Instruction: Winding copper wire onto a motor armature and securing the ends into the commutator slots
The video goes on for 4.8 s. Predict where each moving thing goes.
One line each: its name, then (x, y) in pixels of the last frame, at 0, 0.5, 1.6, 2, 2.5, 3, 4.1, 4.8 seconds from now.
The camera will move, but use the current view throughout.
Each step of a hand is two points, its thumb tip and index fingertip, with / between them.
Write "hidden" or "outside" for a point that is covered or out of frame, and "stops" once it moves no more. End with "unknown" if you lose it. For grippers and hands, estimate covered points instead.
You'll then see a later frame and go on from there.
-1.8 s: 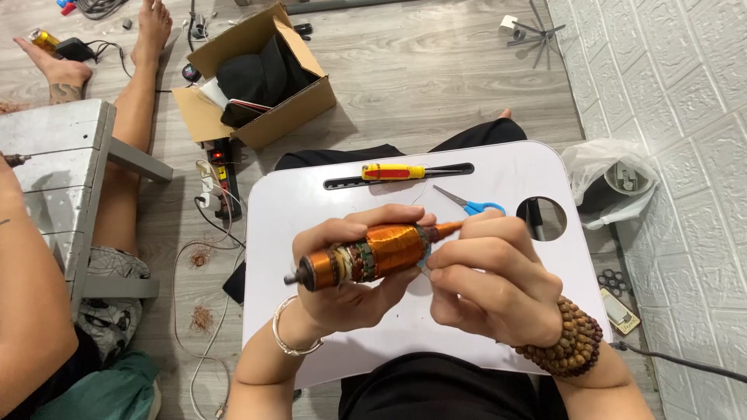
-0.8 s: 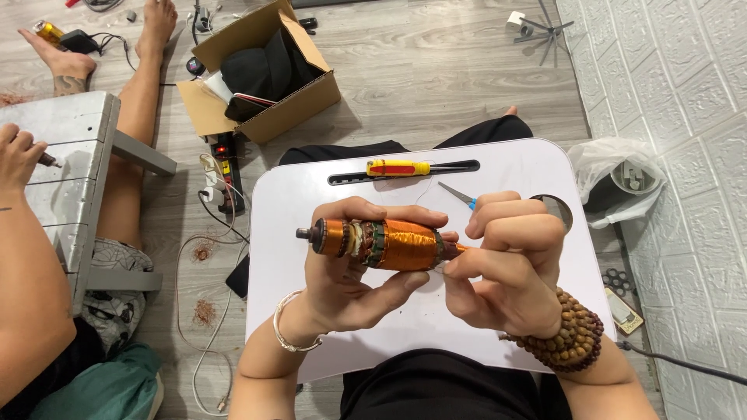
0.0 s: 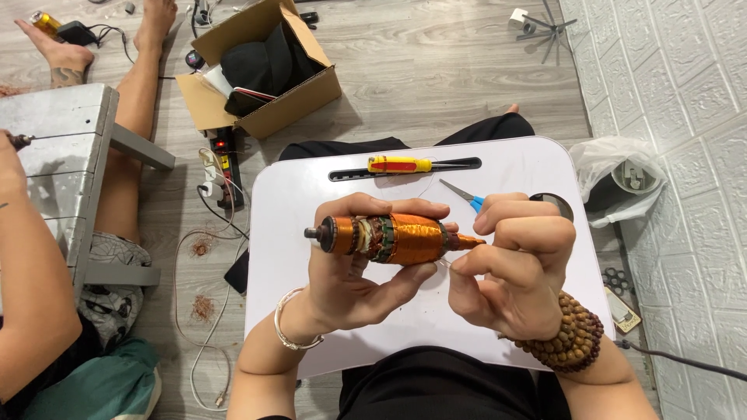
copper-wound motor armature: (394, 238) (393, 233) (398, 220) (397, 221) (397, 226) (395, 227) (399, 239) (395, 239)
left hand: (428, 272)/(382, 220) (427, 269)/(383, 215) (425, 258)/(395, 193) (425, 258)/(393, 194) (426, 264)/(388, 204) (424, 264)/(385, 211) (420, 283)/(405, 202) (414, 282)/(400, 198)
right hand: (459, 268)/(466, 259) (458, 255)/(462, 251) (457, 246)/(465, 237) (451, 250)/(455, 241) (452, 254)/(461, 245) (458, 253)/(462, 244) (441, 257)/(447, 247) (438, 258)/(435, 247)

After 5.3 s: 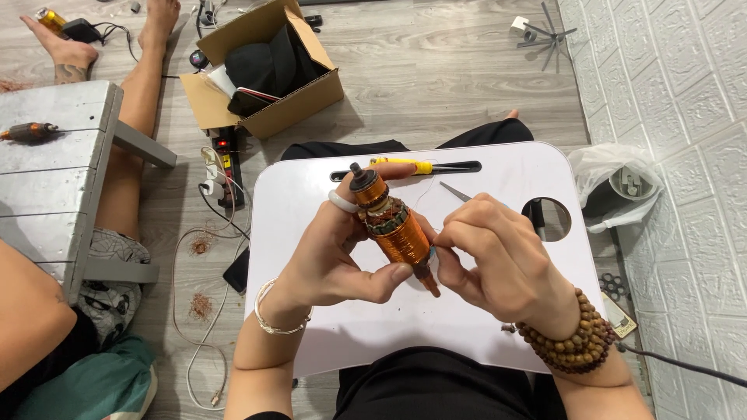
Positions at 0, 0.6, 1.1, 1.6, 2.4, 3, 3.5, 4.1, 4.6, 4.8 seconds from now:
copper-wound motor armature: (397, 232) (381, 222) (395, 252) (394, 228) (410, 223) (406, 210) (421, 196) (464, 9) outside outside
left hand: (417, 268)/(418, 173) (410, 257)/(362, 181) (429, 268)/(399, 230) (414, 259)/(398, 193) (433, 239)/(434, 240) (405, 217)/(407, 221) (406, 190)/(408, 194) (557, 208)/(556, 200) (527, 154)/(512, 148) (545, 168)/(536, 164)
right hand: (437, 250)/(446, 239) (441, 255)/(417, 208) (431, 264)/(424, 215) (417, 248)/(422, 201) (438, 239)/(439, 201) (424, 233)/(426, 181) (440, 206)/(431, 159) outside outside outside

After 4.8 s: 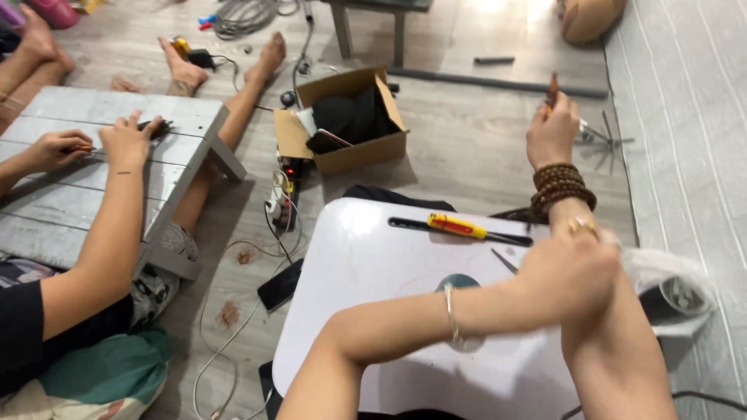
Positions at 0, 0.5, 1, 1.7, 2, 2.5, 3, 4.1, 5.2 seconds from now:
copper-wound motor armature: (551, 103) (541, 121) (528, 118) (536, 132) (538, 159) (572, 161) (543, 219) (547, 263) (536, 272)
left hand: (603, 266)/(594, 260) (634, 321)/(613, 310) (620, 349)/(585, 326) (615, 271)/(584, 248) (597, 308)/(581, 303) (374, 154)/(375, 155) (524, 225)/(535, 202) (537, 283)/(525, 274) (525, 283)/(513, 277)
right hand: (545, 105)/(555, 93) (536, 124)/(547, 114) (521, 130)/(533, 119) (530, 129)/(535, 119) (549, 140)/(538, 132) (594, 143)/(566, 117) (570, 216)/(554, 170) (563, 287)/(564, 229) (556, 296)/(560, 236)

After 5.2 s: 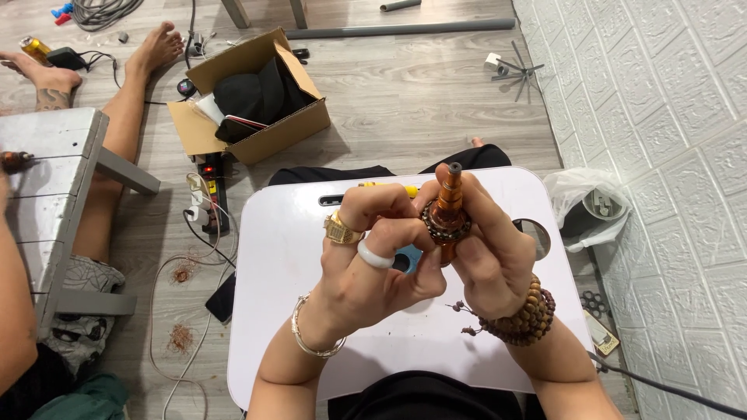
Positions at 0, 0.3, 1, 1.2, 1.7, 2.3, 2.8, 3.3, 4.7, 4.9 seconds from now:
copper-wound motor armature: (446, 224) (437, 219) (477, 223) (472, 225) (465, 236) (483, 247) (478, 251) (482, 247) (465, 229) (482, 235)
left hand: (436, 238)/(422, 236) (429, 235)/(415, 235) (418, 237)/(405, 240) (451, 245)/(436, 232) (442, 253)/(428, 253) (457, 266)/(437, 260) (445, 247)/(431, 245) (445, 264)/(440, 259) (439, 243)/(439, 239) (424, 226)/(423, 230)
right hand: (471, 243)/(464, 180) (460, 235)/(443, 172) (500, 241)/(494, 179) (487, 247)/(503, 195) (480, 262)/(481, 201) (494, 273)/(508, 218) (491, 272)/(487, 218) (503, 272)/(478, 213) (471, 252)/(467, 186) (488, 259)/(498, 189)

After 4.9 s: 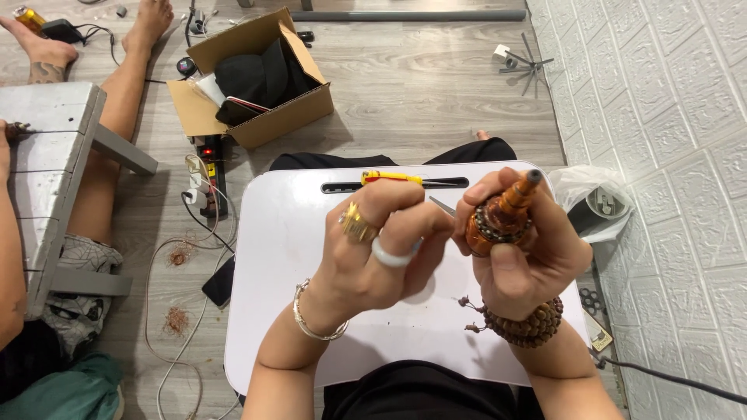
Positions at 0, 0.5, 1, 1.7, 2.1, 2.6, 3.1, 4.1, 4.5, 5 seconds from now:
copper-wound motor armature: (497, 225) (497, 243) (495, 242) (486, 217) (479, 215) (465, 210) (454, 213) (444, 224) (440, 218) (435, 206)
left hand: (439, 214)/(438, 218) (465, 256)/(450, 248) (474, 261)/(464, 213) (476, 246)/(495, 178) (472, 241)/(490, 183) (444, 230)/(471, 182) (429, 215)/(469, 189) (423, 225)/(442, 195) (409, 208)/(439, 184) (419, 198)/(444, 172)
right hand: (503, 250)/(516, 179) (493, 260)/(491, 206) (493, 265)/(500, 199) (495, 243)/(524, 171) (500, 238)/(508, 179) (486, 234)/(490, 177) (471, 228)/(469, 176) (504, 237)/(499, 233) (524, 195)/(519, 199) (514, 206)/(510, 209)

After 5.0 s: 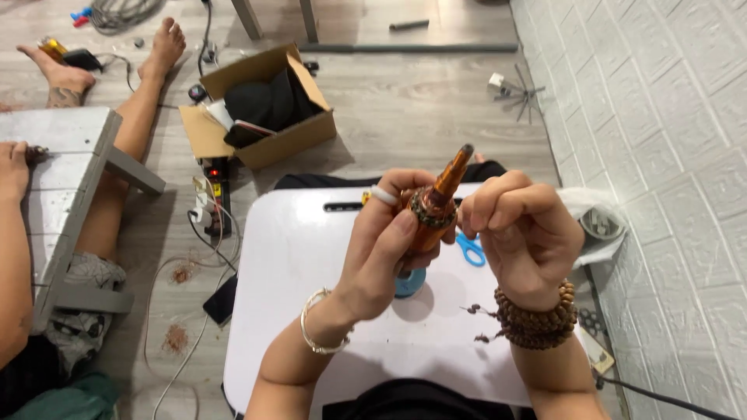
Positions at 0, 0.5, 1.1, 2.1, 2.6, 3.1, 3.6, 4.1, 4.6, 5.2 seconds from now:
copper-wound motor armature: (428, 222) (434, 220) (427, 225) (436, 233) (455, 228) (459, 239) (446, 238) (458, 253) (466, 263) (470, 272)
left hand: (413, 213)/(437, 190) (417, 215)/(439, 196) (409, 209)/(441, 206) (418, 222)/(443, 208) (442, 235)/(459, 213) (449, 258)/(472, 213) (435, 253)/(464, 215) (445, 271)/(476, 228) (457, 289)/(480, 235) (467, 305)/(482, 240)
right hand: (500, 221)/(497, 225) (518, 231)/(511, 236) (524, 266)/(510, 267) (496, 287)/(493, 286) (496, 275)/(496, 273) (471, 304)/(479, 295) (498, 273)/(500, 272) (485, 294)/(495, 303) (490, 300)/(507, 328) (487, 302)/(515, 318)

